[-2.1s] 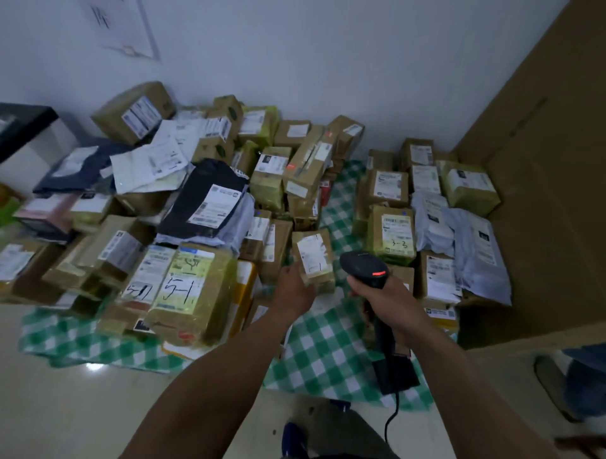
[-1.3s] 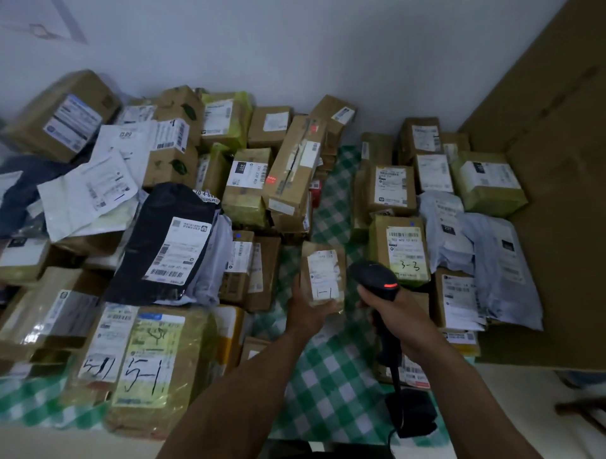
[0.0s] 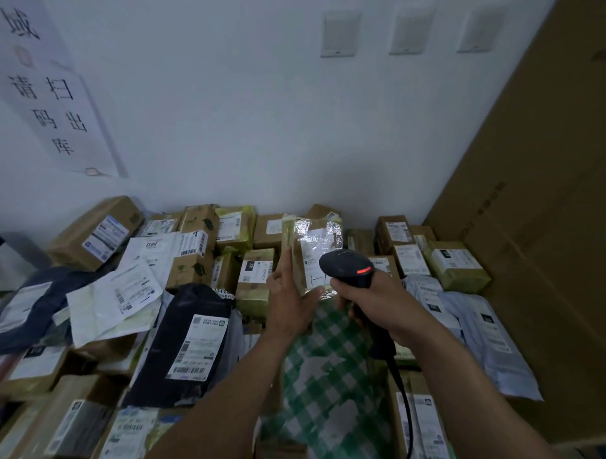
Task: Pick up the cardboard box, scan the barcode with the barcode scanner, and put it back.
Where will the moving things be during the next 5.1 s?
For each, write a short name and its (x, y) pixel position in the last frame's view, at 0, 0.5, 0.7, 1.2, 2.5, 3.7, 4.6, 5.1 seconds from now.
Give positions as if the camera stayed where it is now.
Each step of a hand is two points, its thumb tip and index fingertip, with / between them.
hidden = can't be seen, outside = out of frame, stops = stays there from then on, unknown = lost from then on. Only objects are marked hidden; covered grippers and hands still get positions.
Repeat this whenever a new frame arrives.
black barcode scanner: (353, 275) (355, 266) (369, 256) (403, 248) (374, 268) (376, 329) (388, 335) (384, 339)
small tape-wrapped box with white label: (315, 256) (316, 250) (321, 245) (354, 213) (363, 235) stops
long narrow cardboard box: (293, 259) (293, 259) (293, 259) (293, 259) (299, 253) (330, 303) (334, 282) (328, 287)
left hand: (322, 287)/(282, 245) (325, 283)/(285, 240) (332, 276)/(291, 234) (363, 226)/(338, 211) (322, 268)/(304, 247) (332, 344)/(314, 308) (315, 294)/(325, 261) (308, 299)/(318, 267)
right hand: (332, 280)/(333, 284) (333, 270)/(334, 276) (348, 257)/(346, 259) (386, 245)/(384, 250) (357, 265)/(354, 266) (356, 332)/(360, 315) (369, 341)/(376, 327) (363, 344)/(371, 324)

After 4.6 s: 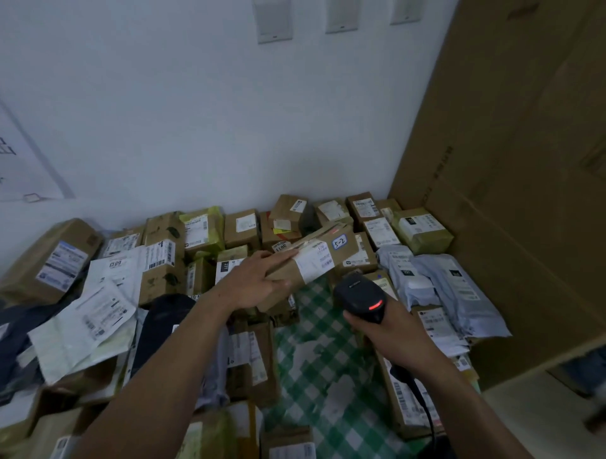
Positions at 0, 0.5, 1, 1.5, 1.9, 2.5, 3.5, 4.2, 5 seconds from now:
black barcode scanner: (365, 304) (361, 308) (383, 323) (395, 345) (394, 358) (346, 385) (343, 394) (355, 385) (331, 293)
long narrow cardboard box: (308, 265) (302, 271) (324, 321) (342, 367) (347, 351) (341, 364) stops
small flat cardboard box with 010 label: (289, 446) (289, 446) (289, 446) (289, 446) (289, 456) outside (296, 446) (296, 396) (278, 271)
left hand: (291, 280)/(296, 247) (286, 286)/(291, 254) (324, 347)/(312, 318) (359, 387)/(340, 364) (360, 374)/(347, 351) outside/(298, 423) (323, 444)/(293, 416) (308, 398)/(284, 375) (284, 285)/(263, 250)
right hand: (347, 313)/(352, 298) (342, 317)/(346, 297) (360, 329)/(362, 318) (371, 345)/(374, 347) (374, 360)/(376, 359) (331, 397)/(333, 396) (327, 406)/(329, 403) (338, 397)/(339, 389) (316, 306)/(316, 296)

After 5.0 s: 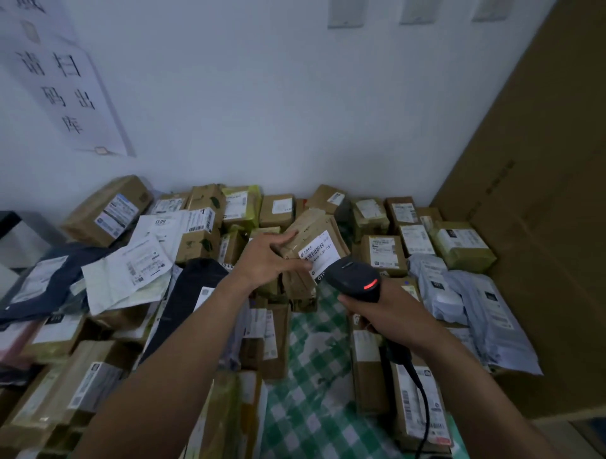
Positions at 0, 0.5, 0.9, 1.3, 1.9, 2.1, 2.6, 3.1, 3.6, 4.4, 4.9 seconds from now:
black barcode scanner: (358, 286) (347, 284) (344, 285) (348, 288) (381, 352) (373, 370) (381, 391) (382, 418) (376, 437) (294, 435) (239, 454)
small flat cardboard box with 010 label: (314, 250) (304, 249) (301, 251) (303, 257) (346, 389) (345, 428) outside (369, 457) stops
yellow-taped box marked 5-1: (216, 416) (216, 416) (216, 416) (216, 416) (216, 416) (216, 416) (216, 416) (216, 416) (216, 416) outside outside
left hand: (312, 270)/(297, 233) (292, 235)/(288, 225) (291, 237)/(283, 226) (291, 245)/(284, 234) (329, 382)/(324, 375) (323, 428)/(324, 409) (359, 453)/(348, 435) outside/(353, 458) outside (191, 454)/(152, 434) outside/(158, 453)
right hand: (341, 295)/(343, 286) (331, 297)/(333, 290) (326, 296)/(326, 279) (329, 296)/(329, 279) (361, 361)/(364, 359) (352, 377)/(354, 368) (362, 398)/(364, 391) (363, 427)/(365, 423) (358, 454)/(357, 444) (273, 454)/(271, 439) outside/(217, 449)

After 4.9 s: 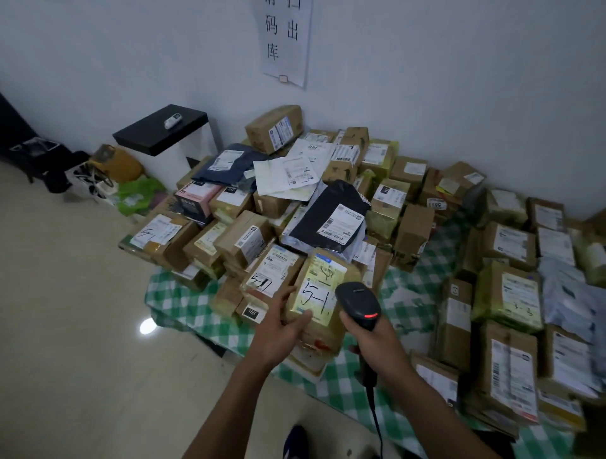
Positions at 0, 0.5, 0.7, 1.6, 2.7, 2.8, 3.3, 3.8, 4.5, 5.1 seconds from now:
black barcode scanner: (361, 311) (451, 311) (493, 298) (511, 274) (580, 336) (576, 341) (505, 312) (481, 291) (493, 266) (517, 272)
yellow-taped box marked 5-1: (323, 297) (414, 287) (450, 256) (485, 223) (512, 314) (505, 314) (449, 292) (432, 297) (444, 292) (444, 292)
small brown box with blue-cornered label marked 3-3: (415, 230) (415, 230) (415, 230) (415, 230) (415, 230) (415, 230) (415, 230) (415, 230) (423, 219) (458, 227)
left hand: (311, 313)/(300, 288) (396, 331)/(365, 266) (423, 304)/(395, 236) (458, 271)/(411, 208) (451, 328)/(432, 295) (445, 330)/(427, 296) (417, 320)/(414, 292) (411, 325)/(417, 317) (432, 233)/(401, 219) (446, 238)/(439, 223)
right hand: (341, 313)/(347, 300) (426, 312)/(433, 306) (462, 294)/(475, 280) (482, 271)/(485, 258) (550, 328)/(540, 328) (547, 335)/(537, 334) (482, 306)/(480, 308) (461, 285)/(458, 290) (472, 261)/(472, 260) (495, 265)/(497, 262)

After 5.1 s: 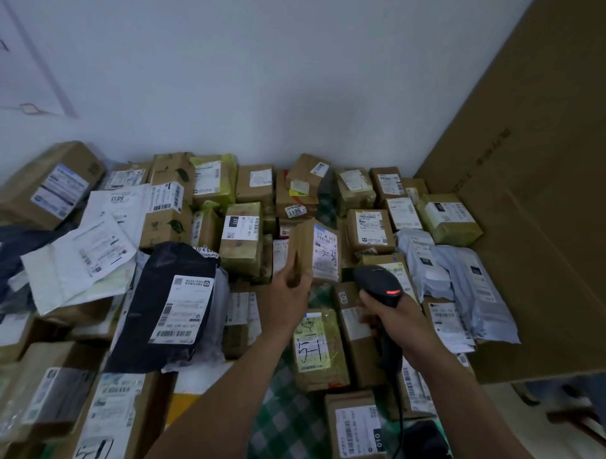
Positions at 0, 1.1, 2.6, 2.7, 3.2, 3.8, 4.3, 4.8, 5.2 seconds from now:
black barcode scanner: (382, 292) (392, 318) (405, 317) (405, 320) (394, 324) (364, 307) (361, 312) (367, 312) (373, 310)
small brown box with blue-cornered label marked 3-3: (315, 252) (331, 285) (327, 305) (330, 327) (361, 353) (366, 359) stops
small brown box with full white label: (281, 256) (281, 256) (281, 256) (281, 256) (281, 256) (281, 256) (295, 259) (314, 260) (321, 259)
left hand: (309, 269)/(297, 250) (335, 313)/(304, 268) (331, 329)/(311, 291) (327, 348)/(315, 312) (360, 364)/(348, 331) (306, 292)/(306, 286) (309, 283)/(300, 265) (320, 273)/(303, 258) (325, 278)/(311, 247)
right hand: (361, 293)/(361, 285) (372, 326)/(372, 308) (383, 319)/(382, 317) (382, 321)/(381, 323) (372, 326)/(372, 323) (345, 309)/(347, 306) (344, 316)/(345, 324) (350, 315)/(350, 324) (355, 310)/(355, 307)

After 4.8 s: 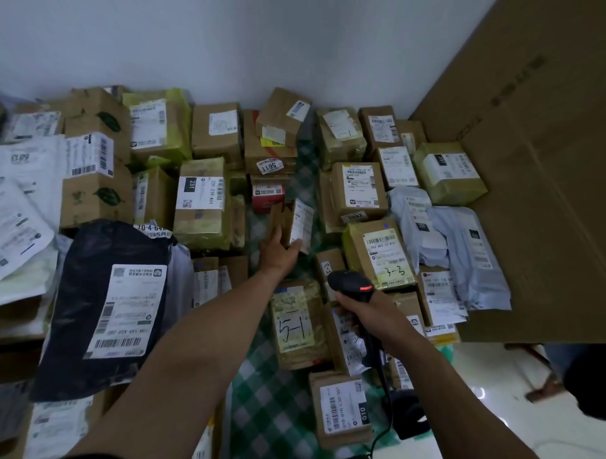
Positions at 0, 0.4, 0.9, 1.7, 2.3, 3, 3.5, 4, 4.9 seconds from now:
black barcode scanner: (355, 292) (364, 293) (387, 313) (394, 328) (382, 342) (404, 321) (409, 314) (391, 233) (363, 195)
small brown box with full white label: (294, 226) (302, 235) (335, 309) (310, 283) (303, 277) (305, 256) (338, 262) (340, 266) (341, 254)
left hand: (302, 241)/(281, 223) (308, 256)/(289, 218) (337, 339)/(304, 288) (319, 294)/(266, 241) (311, 291)/(265, 240) (309, 270)/(281, 237) (334, 269)/(331, 258) (317, 239)/(310, 242) (302, 127)/(258, 119)
right hand: (337, 296)/(336, 304) (342, 295)/(343, 289) (363, 316)/(367, 293) (367, 336)/(369, 315) (355, 353)/(357, 331) (380, 326)/(379, 315) (383, 318)/(384, 320) (363, 237)/(362, 226) (343, 197)/(344, 203)

